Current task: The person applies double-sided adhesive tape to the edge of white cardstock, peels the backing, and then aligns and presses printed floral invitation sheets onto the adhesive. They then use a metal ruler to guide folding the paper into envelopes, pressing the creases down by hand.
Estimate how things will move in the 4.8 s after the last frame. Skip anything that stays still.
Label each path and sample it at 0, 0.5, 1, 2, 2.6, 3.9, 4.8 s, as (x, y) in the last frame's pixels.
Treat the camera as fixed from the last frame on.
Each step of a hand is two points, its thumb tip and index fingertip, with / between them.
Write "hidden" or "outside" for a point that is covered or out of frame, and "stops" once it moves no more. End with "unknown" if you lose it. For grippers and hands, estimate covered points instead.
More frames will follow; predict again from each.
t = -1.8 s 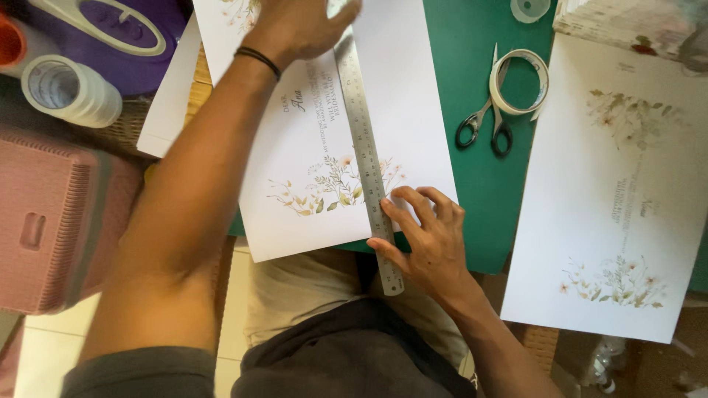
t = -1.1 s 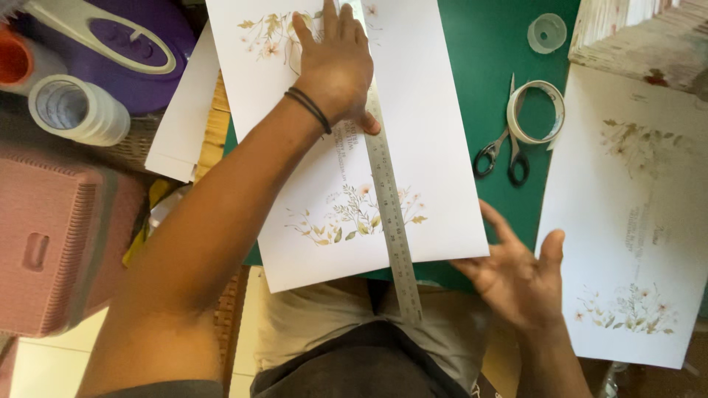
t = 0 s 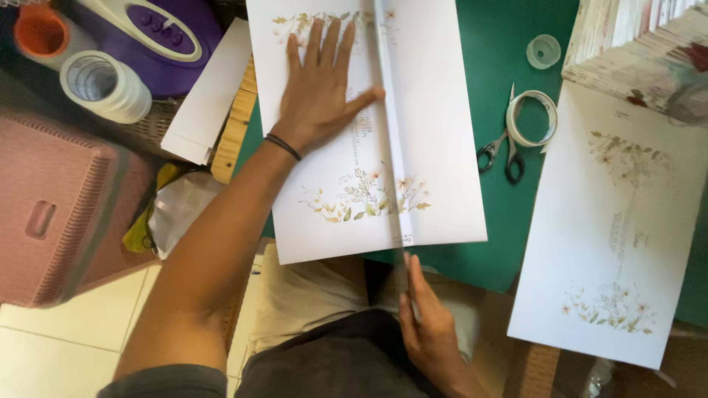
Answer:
metal ruler: (389, 144) (484, 136) (380, 132) (367, 125) (400, 146) (417, 125) (379, 138)
creased floral invitation sheet: (365, 124) (360, 127) (321, 128) (324, 124) (324, 119) (323, 180) (333, 131)
clear plastic cap: (543, 51) (543, 51) (543, 51) outside (444, 223) (504, 197) (504, 197)
left hand: (382, 95)/(346, 26) (360, 78)/(339, 28) (389, 146)/(380, 63) (382, 168)/(361, 69) (409, 175)/(395, 84) (324, 82)/(296, 30) (361, 52)/(353, 8)
right hand: (396, 304)/(414, 258) (492, 272)/(498, 228) (415, 201)/(431, 180) (373, 0)/(382, 6) (430, 256)/(443, 224) (437, 260)/(461, 212) (386, 280)/(400, 242)

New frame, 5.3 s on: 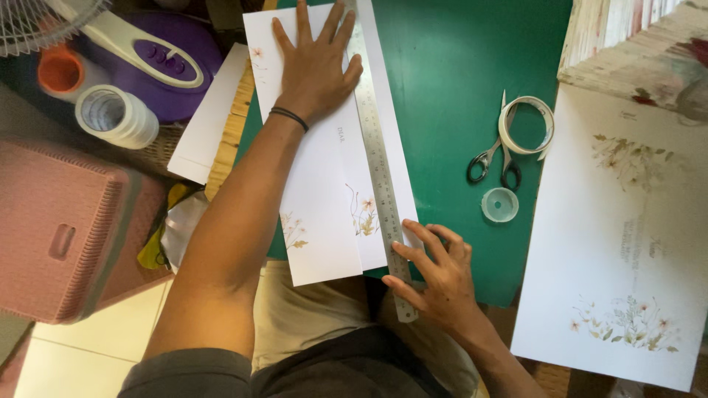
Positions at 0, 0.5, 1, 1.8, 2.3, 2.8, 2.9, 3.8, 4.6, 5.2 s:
metal ruler: (374, 149) (379, 157) (382, 158) (388, 163) (393, 163) (404, 153) (453, 133) (393, 148) (388, 157) (401, 155)
creased floral invitation sheet: (330, 138) (328, 144) (332, 143) (335, 140) (332, 139) (339, 127) (334, 129) (329, 136) (332, 127) (319, 133)
left hand: (356, 59)/(349, 11) (356, 55)/(354, 19) (376, 138)/(360, 55) (380, 164)/(365, 58) (380, 162)/(368, 56) (389, 143)/(368, 55) (388, 147)/(382, 71) (392, 167)/(383, 72) (390, 188)/(361, 75) (404, 190)/(390, 107)
right hand: (387, 279)/(398, 246) (389, 279)/(407, 235) (397, 266)/(408, 235) (442, 116)/(400, 110) (428, 120)/(406, 101) (459, 290)/(443, 269) (500, 267)/(512, 230) (488, 224)/(487, 204) (377, 27)/(395, 36) (441, 302)/(443, 287)

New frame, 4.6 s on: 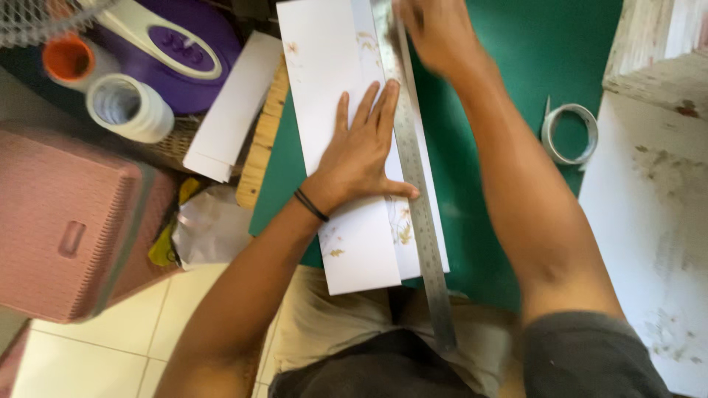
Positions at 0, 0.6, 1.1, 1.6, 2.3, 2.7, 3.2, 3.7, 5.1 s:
metal ruler: (409, 166) (421, 163) (439, 150) stops
creased floral invitation sheet: (360, 138) (346, 144) (383, 170) (663, 253) hidden hidden hidden hidden hidden
left hand: (418, 202)/(393, 86) (431, 205)/(420, 120) (398, 317)/(403, 258) (439, 348)/(452, 292) (306, 163)/(285, 115) (245, 41)/outside (264, 43)/outside (276, 39)/(263, 6) (303, 115)/(290, 114)
right hand: (408, 34)/(425, 43) (471, 323)/(476, 310) (439, 343)/(423, 320) (578, 385)/(550, 388) (538, 360)/(530, 332) (532, 340)/(520, 313) (526, 346)/(515, 320) (554, 367)/(531, 329) (561, 376)/(537, 332)

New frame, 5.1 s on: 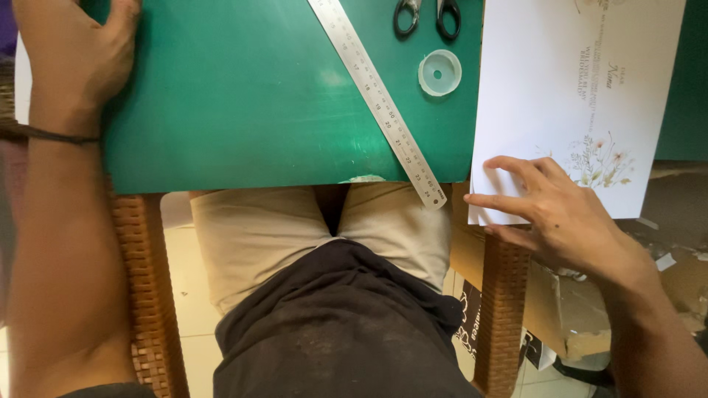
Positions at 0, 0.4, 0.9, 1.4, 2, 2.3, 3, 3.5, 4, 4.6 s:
double-sided tape roll: outside outside outside outside outside outside (365, 74) (352, 201) (353, 199) (352, 230)
flat floral invitation sheet: (575, 83) (575, 83) (587, 70) (654, 143) hidden hidden outside outside stops
flat floral invitation sheet: hidden hidden hidden hidden (191, 178) (176, 175) (152, 167) (144, 145) stops
left hand: (121, 18)/(108, 23) (121, 18)/(110, 38) (120, 18)/(103, 15) (208, 52)/(177, 2) (24, 216)/(50, 206) outside/(9, 186) outside (53, 120)/(38, 90) (268, 24)/outside outside
right hand: (494, 237)/(467, 201) (493, 235)/(468, 201) (497, 214)/(504, 190) (592, 169)/(621, 113) (370, 9)/outside outside (366, 118)/(361, 98) (355, 245)/(349, 231) (360, 245)/(359, 198) (360, 221)/(354, 201)

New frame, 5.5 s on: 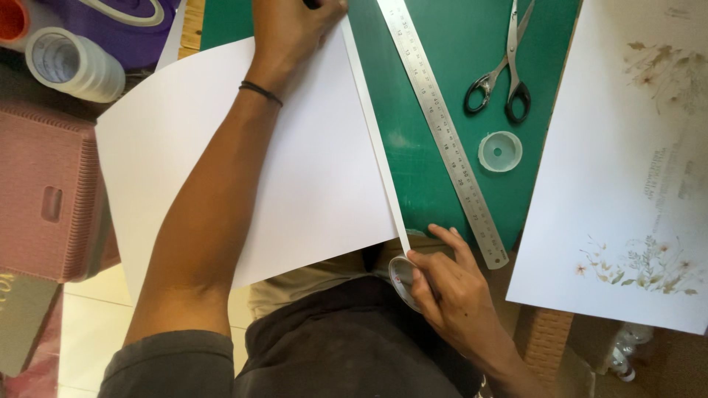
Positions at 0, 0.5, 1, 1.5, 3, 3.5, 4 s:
black-handled scissors: (507, 62) (507, 62) (507, 62) (491, 80) (492, 70) stops
double-sided tape roll: (406, 283) (410, 265) (418, 262) (428, 229) (418, 218) (440, 247) (405, 258)
flat floral invitation sheet: (249, 160) (249, 160) (228, 177) (236, 177) (234, 174) (239, 176) (230, 168)
left hand: (342, 1)/(330, 17) (379, 151)/(394, 137) (403, 237)/(417, 219) (409, 207)/(398, 209) (409, 197)/(403, 155) (355, 218)/(360, 155) (390, 138)/(402, 115)
right hand: (411, 273)/(411, 256) (406, 268)/(403, 241) (468, 186)/(480, 168) (516, 114)/(515, 65) (432, 250)/(424, 257) (414, 274)/(409, 263) (401, 293)/(399, 260)

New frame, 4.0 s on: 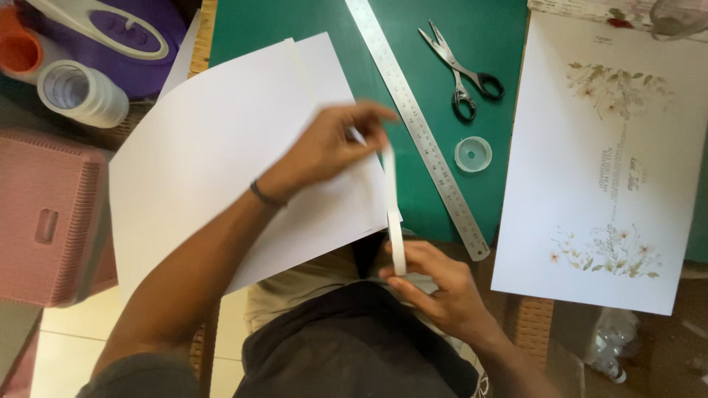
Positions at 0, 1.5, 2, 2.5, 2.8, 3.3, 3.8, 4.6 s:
black-handled scissors: (458, 71) (458, 71) (458, 71) (469, 69) (447, 110) (470, 202) (474, 72) (474, 72)
double-sided tape roll: (396, 243) (414, 251) (428, 260) (410, 250) (421, 235) (418, 222) (403, 215) (482, 65)
flat floral invitation sheet: (332, 88) (332, 88) (355, 130) (359, 128) (353, 128) (350, 124) (347, 127) (360, 207)
left hand: (379, 137)/(389, 116) (330, 29)/(314, 36) (403, 253)/(412, 224) (400, 228)/(401, 221) (399, 218)/(392, 214) (399, 207)/(395, 203) (390, 201)/(388, 199) (241, 197)/(250, 167)
right hand: (394, 280)/(391, 249) (408, 256)/(405, 239) (413, 255)/(420, 239) (486, 105)/(495, 68) (487, 146)/(471, 103) (525, 210)/(483, 176) (427, 184)/(425, 185) (420, 166)/(422, 151)

